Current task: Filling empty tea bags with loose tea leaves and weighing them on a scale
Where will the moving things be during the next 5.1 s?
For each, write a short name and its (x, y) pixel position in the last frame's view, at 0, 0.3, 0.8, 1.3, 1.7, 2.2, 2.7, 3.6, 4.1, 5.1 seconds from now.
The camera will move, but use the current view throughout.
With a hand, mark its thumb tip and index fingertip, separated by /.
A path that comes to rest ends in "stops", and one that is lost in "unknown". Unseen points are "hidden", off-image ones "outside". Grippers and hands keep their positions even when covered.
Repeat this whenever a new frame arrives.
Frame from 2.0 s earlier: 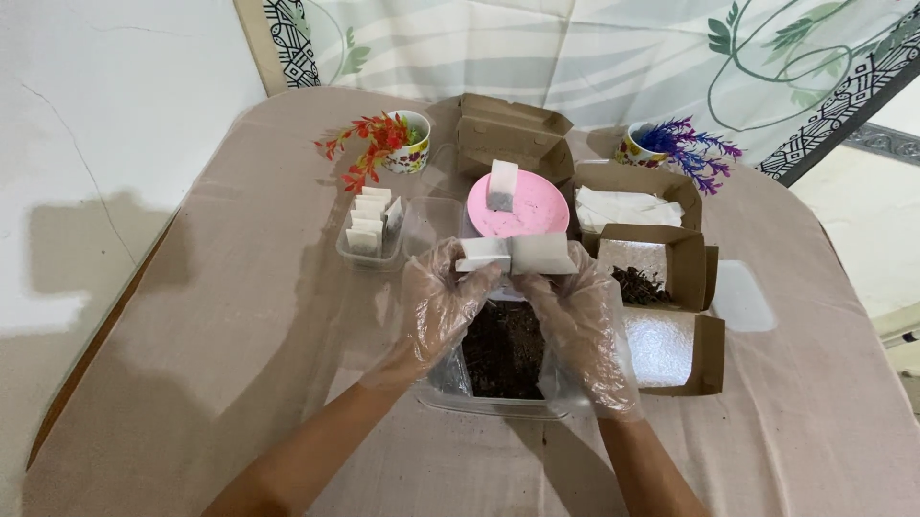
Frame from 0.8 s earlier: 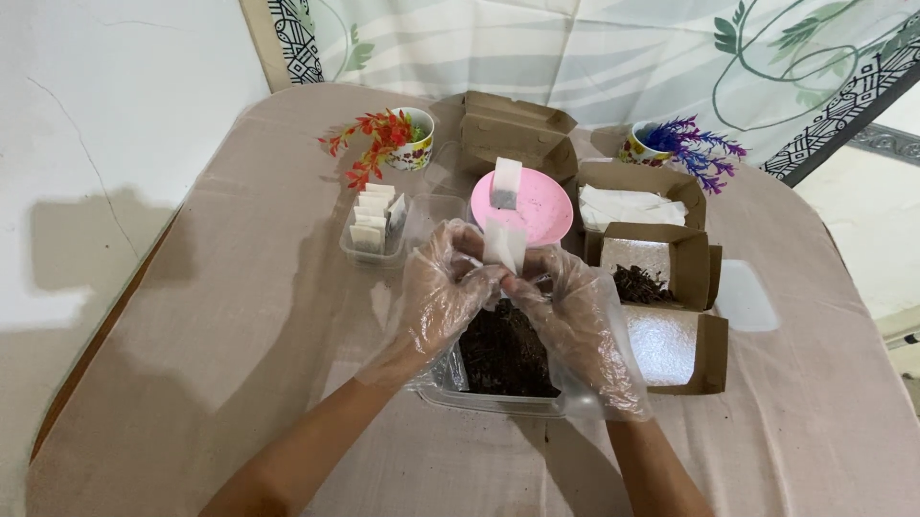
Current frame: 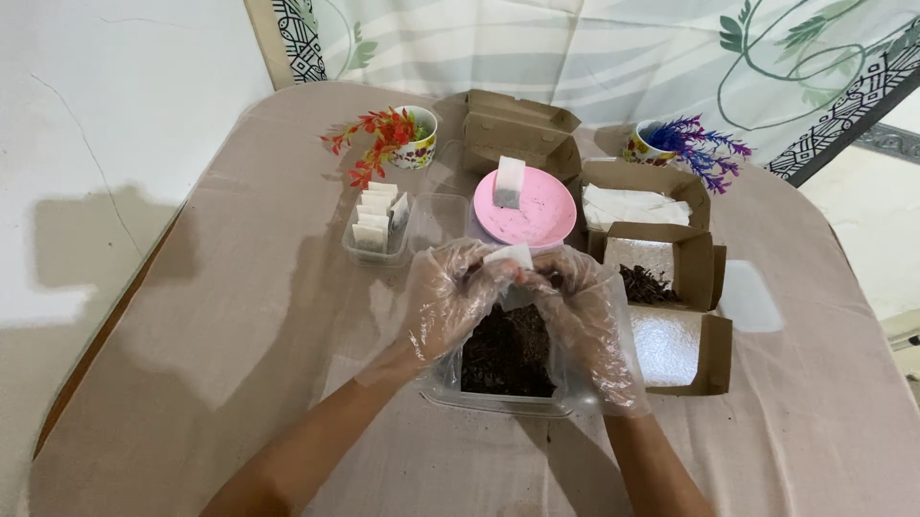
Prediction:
filled white tea bag: (512, 267) (518, 271) (514, 288) (518, 282) (525, 286) (526, 284) (525, 285) (518, 278) (512, 290) (526, 249)
left hand: (516, 261)/(506, 255) (513, 258)/(505, 259) (516, 261)/(510, 269) (523, 261)/(510, 261) (528, 268)/(520, 261) (520, 268)/(511, 253) (527, 276)/(517, 261) (524, 289)/(519, 260) (518, 277)/(509, 264) (469, 254)/(480, 259)
right hand: (498, 278)/(500, 275) (506, 264)/(512, 278) (545, 261)/(537, 262) (506, 278)/(510, 264) (528, 268)/(522, 261) (523, 264)/(528, 270) (512, 274)/(519, 270) (519, 278)/(524, 263) (532, 271)/(527, 273) (544, 244)/(548, 250)

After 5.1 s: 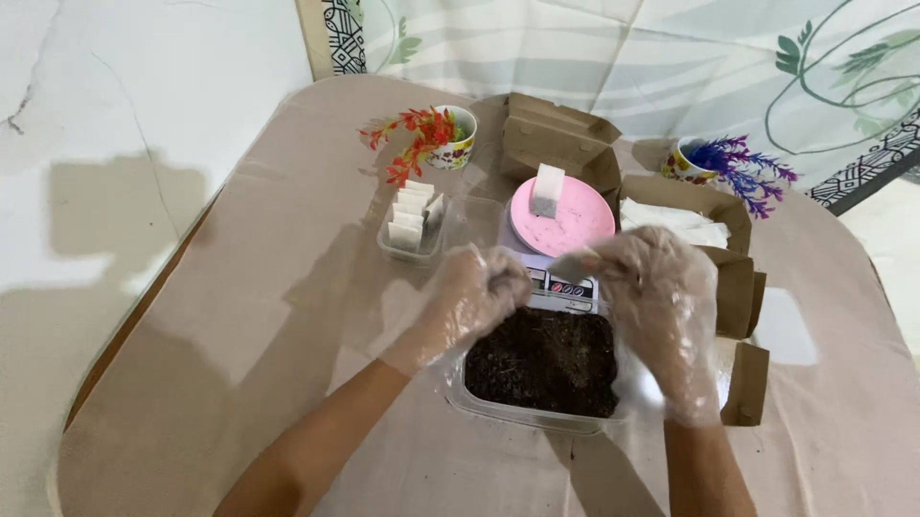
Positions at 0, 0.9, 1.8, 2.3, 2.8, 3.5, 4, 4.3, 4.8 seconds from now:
filled white tea bag: (572, 266) hidden hidden hidden hidden hidden (438, 208) stops
left hand: (508, 264)/(519, 270) (364, 142)/(387, 183) (365, 144)/(383, 181) (370, 148)/(386, 181) (376, 151)/(391, 187) (467, 238)/(457, 254) (529, 264)/(526, 262) (532, 287)/(542, 268) (535, 289)/(540, 269)
right hand: (592, 262)/(595, 268) (454, 199)/(448, 200) (454, 196)/(449, 193) (450, 186)/(448, 186) (448, 208)/(451, 201) (520, 319)/(512, 313) (638, 216)/(642, 215) (638, 229)/(655, 216) (664, 205)/(658, 214)

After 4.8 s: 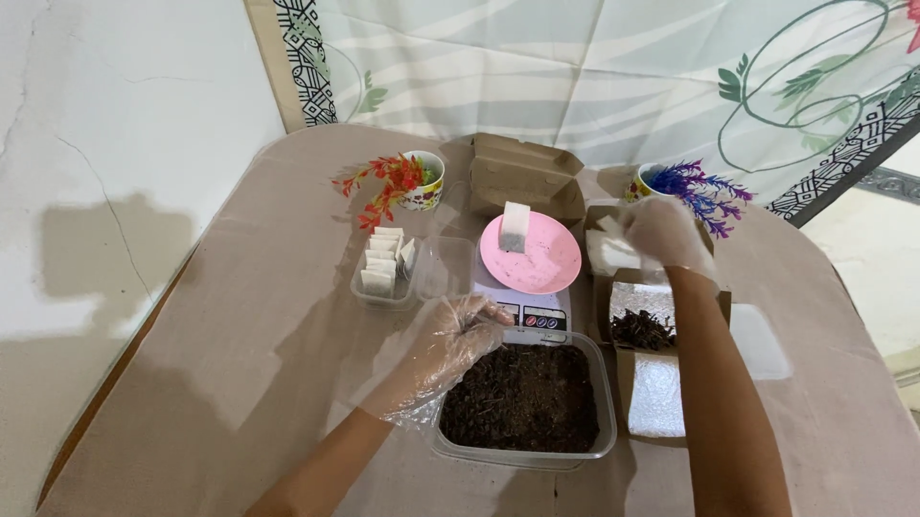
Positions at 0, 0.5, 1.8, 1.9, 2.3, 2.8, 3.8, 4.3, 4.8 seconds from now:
empty white tea bag: (615, 230) (637, 242) (539, 297) (544, 309) (542, 311) (527, 299) (541, 286) (551, 283) (550, 288)
left hand: (505, 331)/(508, 311) (520, 312)/(516, 291) (547, 283)/(525, 282) (541, 274)/(522, 280) (527, 270)/(532, 282) (513, 282)/(512, 282) (506, 259)/(528, 264) (520, 267)/(515, 279) (539, 270)/(534, 290)
right hand: (630, 231)/(627, 239) (663, 232)/(650, 224) (540, 313)/(558, 312) (540, 316)/(565, 322) (556, 310)/(550, 308) (530, 310)/(537, 307) (542, 296)/(563, 303) (538, 302)/(566, 301) (547, 305)/(567, 310)

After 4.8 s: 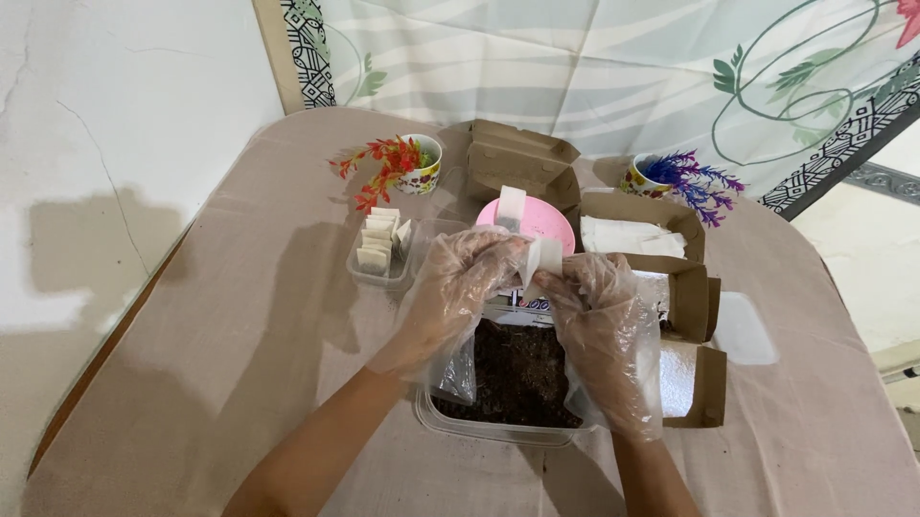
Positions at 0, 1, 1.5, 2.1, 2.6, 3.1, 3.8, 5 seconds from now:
empty white tea bag: (542, 258) (547, 293) (523, 308) (551, 282) (548, 272) (549, 275) (540, 265) (551, 256)
left hand: (532, 238)/(526, 259) (532, 286)/(535, 288) (515, 288)/(522, 283) (538, 290)/(535, 287) (541, 276)/(539, 266) (535, 281)/(534, 286) (536, 273)/(530, 271) (536, 269)/(539, 267)
right hand: (539, 276)/(558, 282) (532, 301)/(544, 285) (526, 334)/(536, 285) (548, 273)/(558, 274) (548, 283)/(544, 276) (548, 286)/(546, 266) (524, 296)/(533, 277) (544, 275)/(541, 264)

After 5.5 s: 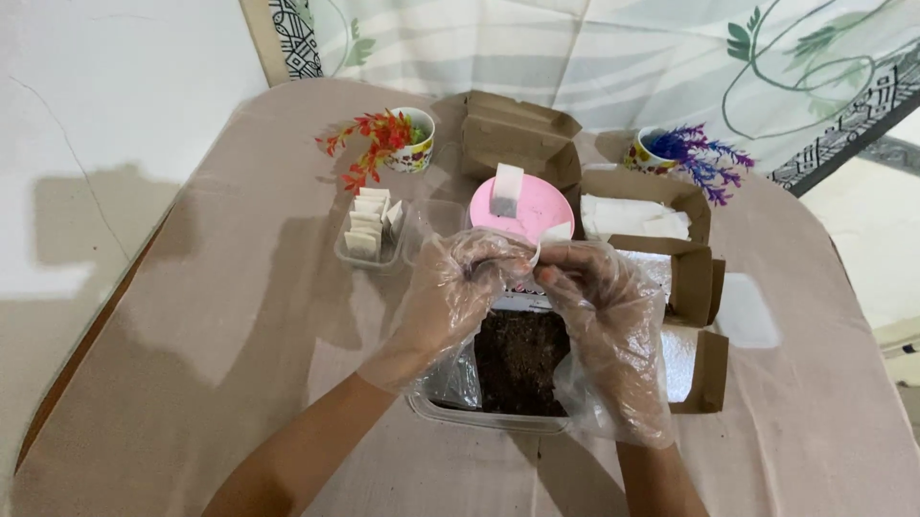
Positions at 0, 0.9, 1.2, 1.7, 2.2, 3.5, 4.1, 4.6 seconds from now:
empty white tea bag: (549, 241) (550, 244) (553, 245) (553, 245) (554, 248) (553, 245) (541, 268) (546, 266)
left hand: (522, 259)/(526, 258) (534, 266)/(531, 264) (533, 269)/(531, 263) (532, 268)/(528, 260) (532, 269)/(532, 269) (536, 273)/(529, 258) (531, 283)/(523, 219) (527, 293)/(537, 272)
right hand: (540, 270)/(541, 253) (532, 276)/(539, 259) (543, 280)/(545, 272) (542, 274)/(544, 267) (538, 276)/(543, 271) (541, 272)/(542, 263) (559, 275)/(561, 269) (581, 276)/(558, 264)

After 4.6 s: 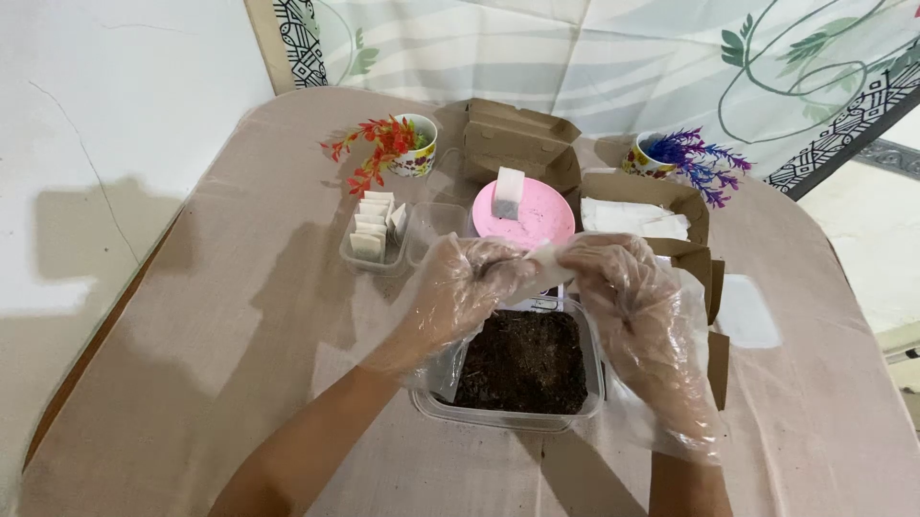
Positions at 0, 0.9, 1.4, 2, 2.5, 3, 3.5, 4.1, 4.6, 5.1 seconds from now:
empty white tea bag: (549, 263) (547, 262) (550, 258) (567, 255) (559, 258) (541, 241) (524, 219) (514, 210) stops
left hand: (530, 290)/(540, 270) (526, 271)/(530, 273) (528, 275)/(536, 272) (518, 257)/(540, 261) (533, 252)/(549, 251) (527, 237)/(530, 228) (495, 224)/(507, 224) (491, 217)/(493, 217) stops
right hand: (583, 270)/(560, 258) (554, 273)/(576, 264) (546, 282)/(578, 287) (535, 269)/(560, 255) (548, 283)/(562, 256) (561, 272)/(572, 254) (587, 304)/(557, 256) (500, 333)/(484, 327) (517, 340)/(503, 340) (543, 357)/(539, 350)

